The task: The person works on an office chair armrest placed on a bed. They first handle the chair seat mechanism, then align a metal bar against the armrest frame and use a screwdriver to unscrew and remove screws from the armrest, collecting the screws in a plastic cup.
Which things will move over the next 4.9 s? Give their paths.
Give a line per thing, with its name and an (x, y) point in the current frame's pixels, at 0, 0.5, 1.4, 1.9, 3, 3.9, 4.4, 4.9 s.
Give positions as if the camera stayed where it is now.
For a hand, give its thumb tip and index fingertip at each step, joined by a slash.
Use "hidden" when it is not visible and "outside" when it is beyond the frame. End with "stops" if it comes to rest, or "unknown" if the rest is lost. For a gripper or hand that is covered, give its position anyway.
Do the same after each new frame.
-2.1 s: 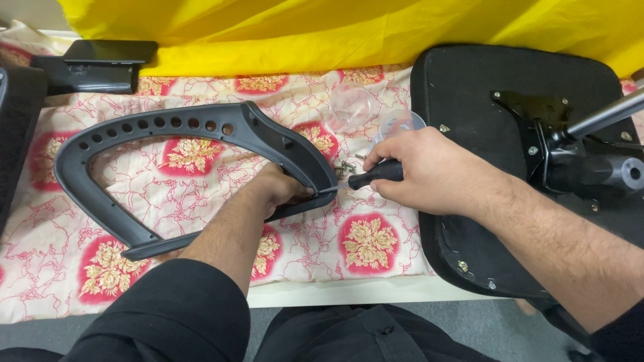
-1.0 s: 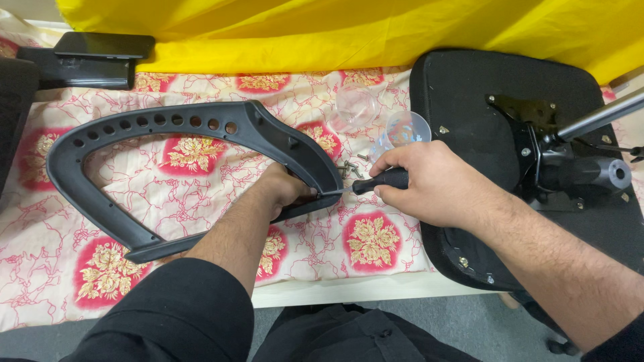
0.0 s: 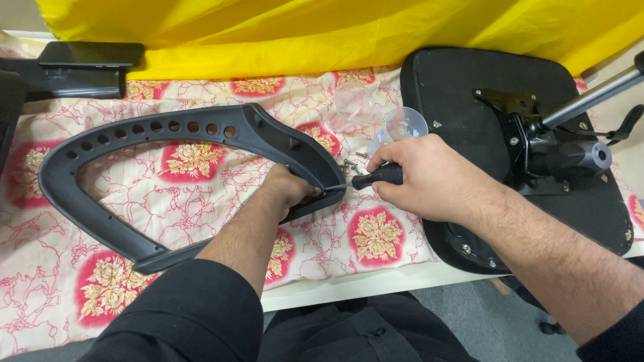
right hand: (375, 191)/(372, 167) (378, 191)/(375, 169) (379, 190)/(376, 170) (374, 190)/(367, 167) (370, 179)/(371, 160) (371, 176)/(371, 163) (372, 177)/(375, 167) (375, 172)/(380, 162)

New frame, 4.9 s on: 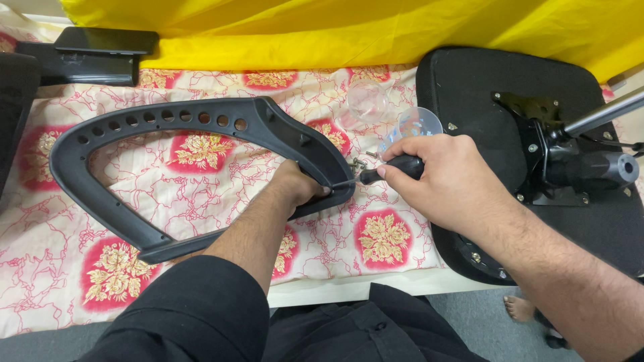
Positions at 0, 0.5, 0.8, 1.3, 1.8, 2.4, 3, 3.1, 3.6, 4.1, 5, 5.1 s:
black-handled screwdriver: (378, 174) (380, 177) (380, 181) (382, 185) (376, 179) (375, 176) (373, 179) (370, 175) (368, 177) (363, 176) (371, 184) (367, 185)
black plastic armrest frame: (206, 109) (206, 109) (206, 109) (207, 109) (206, 109) (207, 108) (208, 108) (207, 108) (205, 110) (217, 113) stops
left hand: (328, 194)/(317, 172) (326, 193)/(317, 174) (326, 193)/(316, 172) (327, 192)/(318, 173) (323, 189)/(316, 172) (328, 191)/(318, 173) (326, 189)/(317, 170) (326, 188)/(318, 170) (324, 192)/(314, 176) (315, 190)/(313, 176) (336, 191)/(323, 178) (335, 191)/(323, 177)
right hand: (381, 171)/(388, 162) (385, 175)/(387, 163) (385, 193)/(388, 168) (400, 201)/(391, 181) (389, 193)/(379, 169) (385, 190)/(378, 162) (384, 190)/(371, 171) (382, 186)/(381, 166) (377, 187)/(367, 169) (366, 186)/(362, 169) (376, 185)/(387, 171) (371, 196)/(371, 162)

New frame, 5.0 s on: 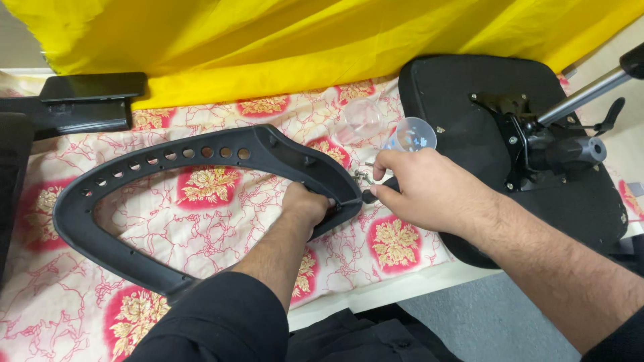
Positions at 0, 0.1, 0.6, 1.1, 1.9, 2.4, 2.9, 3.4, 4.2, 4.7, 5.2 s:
black-handled screwdriver: (372, 194) (371, 196) (359, 182) (371, 195) (372, 186) (370, 189) (373, 187) (370, 190) (369, 182) (368, 185) (370, 192)
black plastic armrest frame: (209, 142) (209, 142) (195, 141) stops
left hand: (333, 203)/(318, 192) (332, 203)/(318, 191) (316, 203)/(311, 193) (320, 207)/(313, 196) (320, 203)/(313, 190) (321, 204)/(315, 194) (321, 203)/(316, 193) (320, 202)/(315, 191) (314, 200)/(317, 196) stops
right hand: (378, 194)/(385, 180) (376, 206)/(370, 174) (361, 195)/(366, 176) (387, 208)/(362, 197) (379, 193)/(379, 178) (393, 195)/(369, 181) (380, 202)/(362, 180) (370, 187)/(393, 185) (373, 188)/(387, 176) (381, 198)/(371, 182) (375, 209)/(360, 183)

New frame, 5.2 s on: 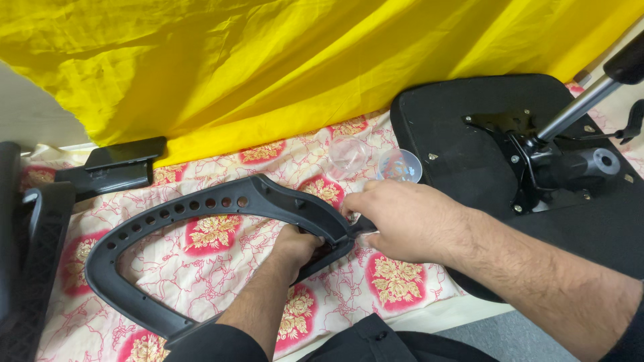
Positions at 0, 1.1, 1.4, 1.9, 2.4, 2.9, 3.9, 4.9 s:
black-handled screwdriver: (359, 226) (370, 229) (387, 231) (374, 228) (372, 222) (380, 223) (380, 216) (411, 210)
black plastic armrest frame: (211, 193) (215, 188) (230, 190) (237, 191) (237, 191) (238, 193) (238, 191) (226, 201)
left hand: (322, 239)/(320, 232) (337, 233)/(334, 214) (337, 232)/(338, 221) (318, 233)/(325, 225) (330, 230)/(332, 224) (338, 229)/(340, 226) (334, 229)/(334, 221) (329, 246)/(325, 251)
right hand: (364, 243)/(349, 218) (377, 247)/(375, 226) (405, 246)/(388, 223) (381, 237)/(373, 219) (389, 226)/(374, 215) (391, 232)/(389, 214) (390, 227)/(387, 204) (429, 214)/(423, 194)

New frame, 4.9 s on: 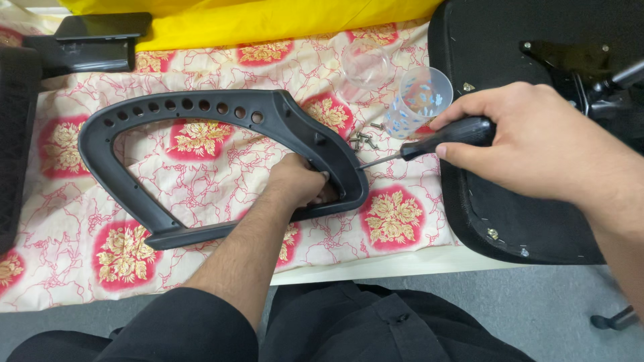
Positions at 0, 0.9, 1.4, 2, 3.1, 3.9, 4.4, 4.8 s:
black-handled screwdriver: (428, 146) (423, 142) (438, 122) (383, 134) (373, 148) (378, 162) (356, 172) (358, 171)
black plastic armrest frame: (206, 99) (208, 96) (208, 96) (200, 92) (200, 92) (200, 92) (219, 89) (223, 92)
left hand: (326, 174)/(321, 179) (323, 169)/(306, 172) (313, 155)/(302, 155) (296, 144)/(297, 137) (290, 189)/(294, 183) (323, 186)/(320, 184) (276, 145)/(270, 138) (275, 143)/(251, 135)
right hand: (449, 154)/(447, 129) (441, 154)/(444, 128) (456, 131)/(454, 111) (407, 141)/(399, 120) (392, 158)/(391, 140) (396, 175)/(396, 157) (371, 186)/(371, 169) (372, 185)/(373, 168)

